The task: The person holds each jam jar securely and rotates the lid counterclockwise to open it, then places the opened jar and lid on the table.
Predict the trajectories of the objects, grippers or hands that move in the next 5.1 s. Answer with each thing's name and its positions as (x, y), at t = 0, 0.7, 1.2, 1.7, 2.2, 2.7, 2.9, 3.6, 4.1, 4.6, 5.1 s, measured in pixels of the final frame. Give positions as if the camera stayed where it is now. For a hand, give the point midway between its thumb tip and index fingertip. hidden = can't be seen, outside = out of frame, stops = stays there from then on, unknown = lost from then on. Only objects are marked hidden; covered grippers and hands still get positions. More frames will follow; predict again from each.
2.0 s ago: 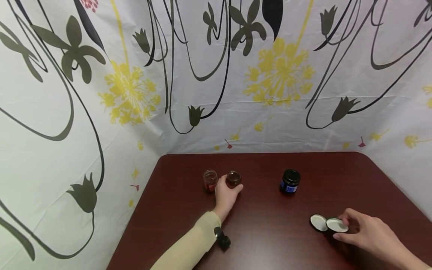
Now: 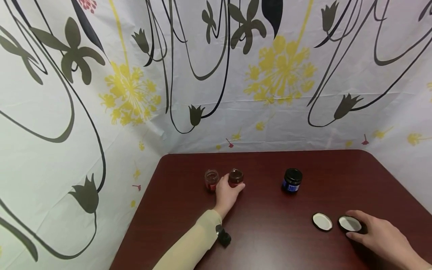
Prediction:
left hand: (242, 179) (242, 179) (242, 179) (242, 178) (239, 176) (240, 173) (240, 172) (243, 169) (252, 171) (261, 178) (269, 181)
right hand: (349, 224) (348, 224) (348, 225) (349, 224) (349, 223) (350, 218) (350, 214) (343, 201) (332, 194) (323, 187) (319, 182)

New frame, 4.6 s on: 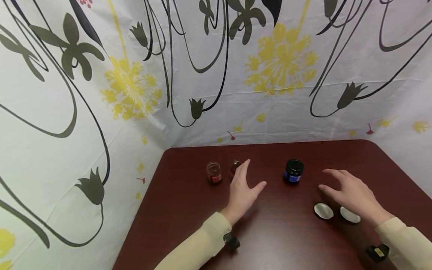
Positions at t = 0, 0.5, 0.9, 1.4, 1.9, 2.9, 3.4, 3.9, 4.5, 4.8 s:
left hand: (262, 170) (270, 173) (274, 174) (281, 173) (287, 172) (295, 171) (294, 170) (297, 170) stops
right hand: (325, 179) (320, 174) (319, 171) (319, 169) (319, 166) (316, 162) (318, 161) (317, 161) (314, 161) (314, 161)

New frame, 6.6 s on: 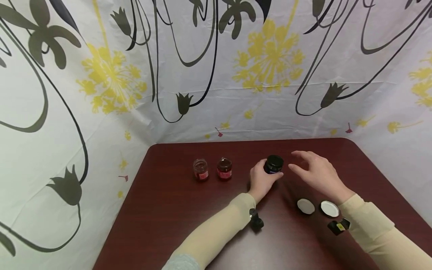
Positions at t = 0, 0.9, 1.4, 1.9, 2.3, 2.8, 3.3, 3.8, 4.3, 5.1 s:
dark jam jar with blue label: (272, 167) (270, 166) (269, 167) (267, 169) (267, 171) (271, 173) (271, 175) (272, 176) stops
black jar lid with stained white inside: (275, 161) (274, 160) (274, 161) (272, 163) (273, 165) (277, 168) (278, 170) (279, 172) (281, 174) (281, 175)
left hand: (281, 166) (279, 166) (278, 167) (276, 170) (278, 173) (282, 176) (282, 178) (283, 180) stops
right hand: (295, 159) (290, 160) (289, 158) (286, 158) (282, 160) (282, 162) (280, 165) (280, 168) stops

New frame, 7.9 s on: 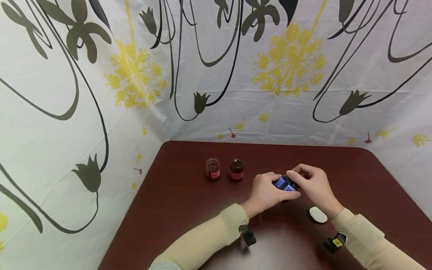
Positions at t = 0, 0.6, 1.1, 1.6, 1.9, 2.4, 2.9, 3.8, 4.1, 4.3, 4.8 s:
dark jam jar with blue label: (284, 184) (285, 185) (285, 185) (284, 187) (283, 187) (283, 188) (286, 191) (286, 194) stops

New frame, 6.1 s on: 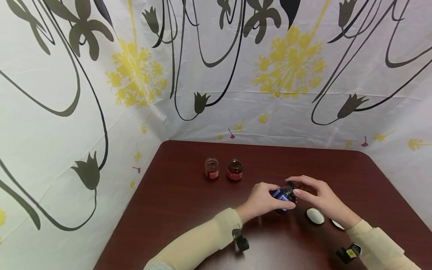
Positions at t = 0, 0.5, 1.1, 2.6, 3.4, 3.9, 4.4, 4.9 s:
dark jam jar with blue label: (283, 197) (281, 196) (279, 194) (262, 181) (260, 177) (259, 174) stops
black jar lid with stained white inside: (293, 188) (296, 187) (298, 190) (306, 203) (320, 198) (323, 195) stops
left hand: (294, 200) (292, 197) (289, 194) (271, 181) (268, 176) (266, 174) stops
right hand: (296, 185) (300, 184) (303, 188) (314, 209) (326, 206) (328, 204) (325, 193) (322, 192)

